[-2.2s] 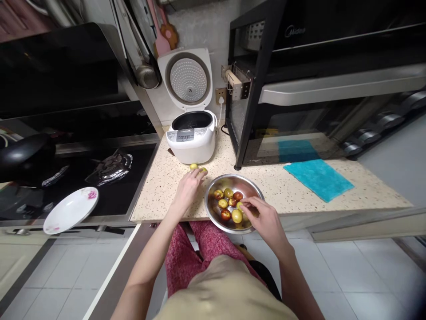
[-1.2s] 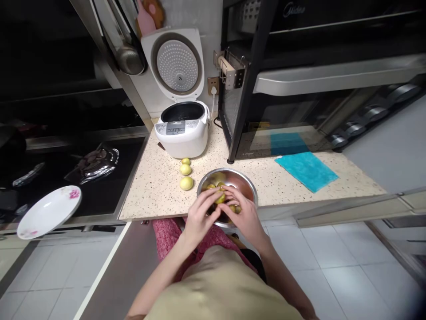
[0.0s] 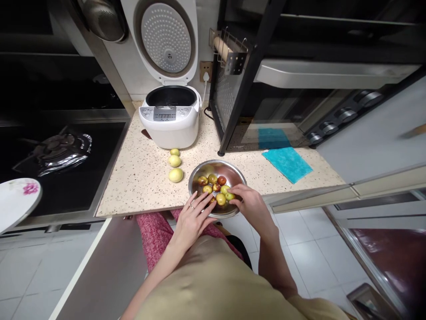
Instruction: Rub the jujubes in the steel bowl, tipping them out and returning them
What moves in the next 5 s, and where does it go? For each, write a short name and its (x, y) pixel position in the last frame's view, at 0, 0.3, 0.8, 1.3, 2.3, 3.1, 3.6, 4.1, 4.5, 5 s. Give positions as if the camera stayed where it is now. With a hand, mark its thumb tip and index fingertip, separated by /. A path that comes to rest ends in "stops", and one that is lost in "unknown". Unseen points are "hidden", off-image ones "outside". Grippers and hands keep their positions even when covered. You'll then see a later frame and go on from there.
small yellow-green jujube: (174, 152) (174, 152) (174, 152) (170, 158) (160, 173) (229, 181) (230, 180) hidden hidden hidden
left hand: (216, 218)/(219, 202) (216, 218)/(219, 201) (190, 197)/(197, 182) (165, 161)/(182, 154) (167, 177)/(166, 165) (208, 215)/(210, 200) (210, 218)/(212, 202) (210, 219)/(211, 201) (180, 188)/(177, 172) (182, 180)/(178, 167)
right hand: (233, 199)/(224, 196) (231, 197)/(222, 195) (225, 192)/(221, 191) (228, 196)/(224, 196) (216, 198)/(210, 196) (226, 186)/(225, 176) (234, 183)/(225, 175) (231, 185)/(221, 181) (228, 185)/(222, 183) (227, 186)/(219, 184)

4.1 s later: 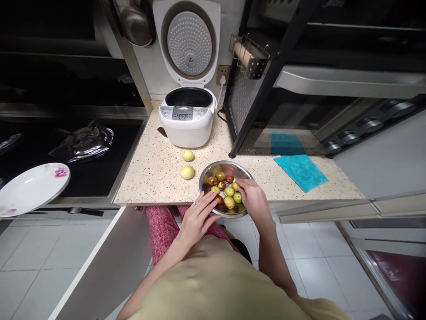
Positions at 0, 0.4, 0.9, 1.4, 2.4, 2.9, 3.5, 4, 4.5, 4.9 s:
large pale yellow jujube: (188, 172) (189, 173) (189, 173) (225, 191) stops
pale yellow oval jujube: (188, 156) (188, 156) (188, 156) (188, 156) (191, 155) (193, 154) (232, 179) stops
left hand: (219, 217)/(222, 200) (191, 184)/(190, 169) (193, 177)/(191, 164) (224, 198)/(234, 183) (192, 160)/(195, 153) (194, 157)/(198, 151) (232, 182)/(243, 176) (231, 182)/(242, 177) (219, 189)/(230, 177) (222, 197)/(229, 179)
right hand: (241, 187)/(231, 182) (239, 186)/(232, 183) (238, 186)/(230, 184) (242, 186)/(234, 184) (243, 188)/(238, 187) (243, 188)/(237, 187) (245, 189)/(238, 188) (244, 189)/(237, 188) (252, 187)/(244, 186) (256, 186)/(255, 188)

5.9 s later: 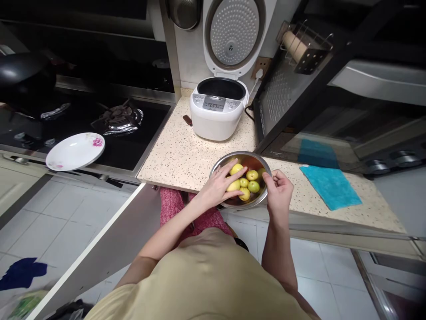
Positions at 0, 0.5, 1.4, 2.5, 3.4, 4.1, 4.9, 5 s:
steel bowl: (241, 180) (246, 163) (247, 146) (275, 170) (183, 185) (188, 180) stops
large pale yellow jujube: (233, 186) (221, 172) (217, 165) stops
pale yellow oval jujube: (236, 170) (228, 160) hidden (215, 156) stops
yellow and brown jujube: hidden hidden hidden hidden (240, 174) (240, 172) (192, 177) (192, 177)
left hand: (245, 195)/(248, 168) (235, 179)/(227, 153) (232, 172)/(222, 146) (223, 178)/(213, 153) (163, 187)/(153, 166) (173, 190)/(171, 173) (173, 201)/(179, 178) (173, 200)/(179, 178)
right hand: (263, 173)/(269, 184) (265, 152)/(271, 160) (258, 131)/(262, 136) (303, 165)/(314, 181) (206, 174)/(214, 183) (238, 173)/(237, 168) (194, 181)/(189, 176) (194, 181)/(189, 176)

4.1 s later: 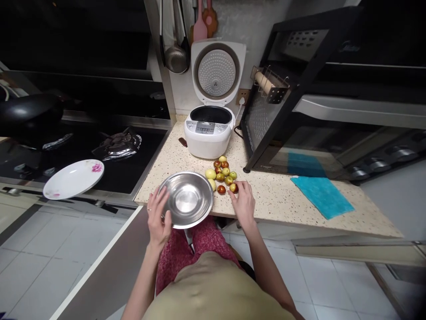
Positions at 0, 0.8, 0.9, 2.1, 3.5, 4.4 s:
yellow and brown jujube: (234, 188) (189, 196) (189, 195) stops
dark red jujube: (222, 189) (222, 189) (222, 189) (219, 192) (188, 207) (188, 207)
left hand: (170, 210)/(168, 193) (171, 222)/(176, 198) (171, 221)/(176, 198) (177, 222)/(184, 202) (175, 214)/(182, 201) (176, 213)/(184, 201)
right hand: (232, 189)/(232, 184) (191, 200)/(185, 195) (191, 200)/(186, 196) (217, 194)/(217, 191) (202, 195)/(197, 194) (228, 185)/(224, 178)

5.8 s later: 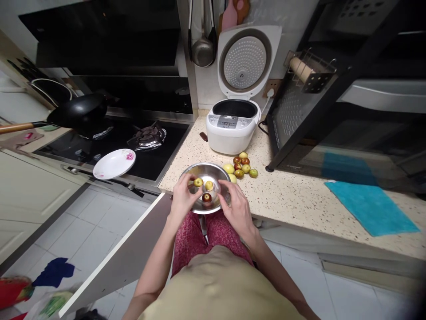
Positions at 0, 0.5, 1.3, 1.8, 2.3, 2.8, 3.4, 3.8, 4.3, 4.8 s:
small green jujube: (253, 172) (253, 172) (253, 175) (219, 187) (214, 192) stops
small yellow-green jujube: (246, 168) (246, 168) (246, 168) (246, 168) (246, 168) (252, 173) (251, 175) (221, 177) (215, 183) (214, 183)
left hand: (201, 187)/(199, 182) (201, 187)/(200, 185) (202, 196)/(201, 191) (196, 196)/(197, 192) (195, 196)/(197, 193) (196, 196)/(198, 193) (196, 196)/(198, 193) (196, 196)/(197, 190) (196, 196)/(195, 185) (196, 196)/(196, 185)
right hand: (221, 194)/(217, 183) (242, 191)/(239, 183) (253, 178)/(251, 173) (221, 191)/(217, 186) (216, 195)/(211, 189) (255, 173)/(250, 168) (253, 178)/(248, 171) (221, 180)/(218, 173) (219, 186)/(210, 183) (225, 182)/(214, 180)

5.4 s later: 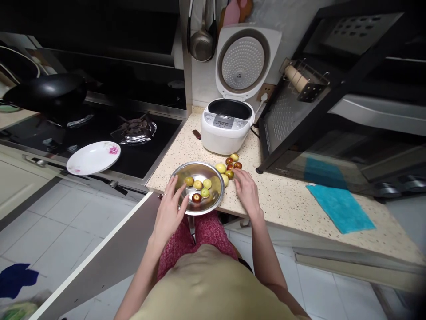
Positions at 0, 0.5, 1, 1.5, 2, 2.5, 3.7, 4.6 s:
olive and brown jujube: (230, 174) (230, 175) (235, 179) (203, 194) (190, 187) stops
right hand: (237, 179)/(230, 169) (233, 181)/(229, 173) (236, 183)/(233, 176) (209, 200)/(199, 190) (212, 197)/(203, 187) (223, 193)/(216, 189) (241, 176)/(235, 164) (236, 177)/(235, 171)

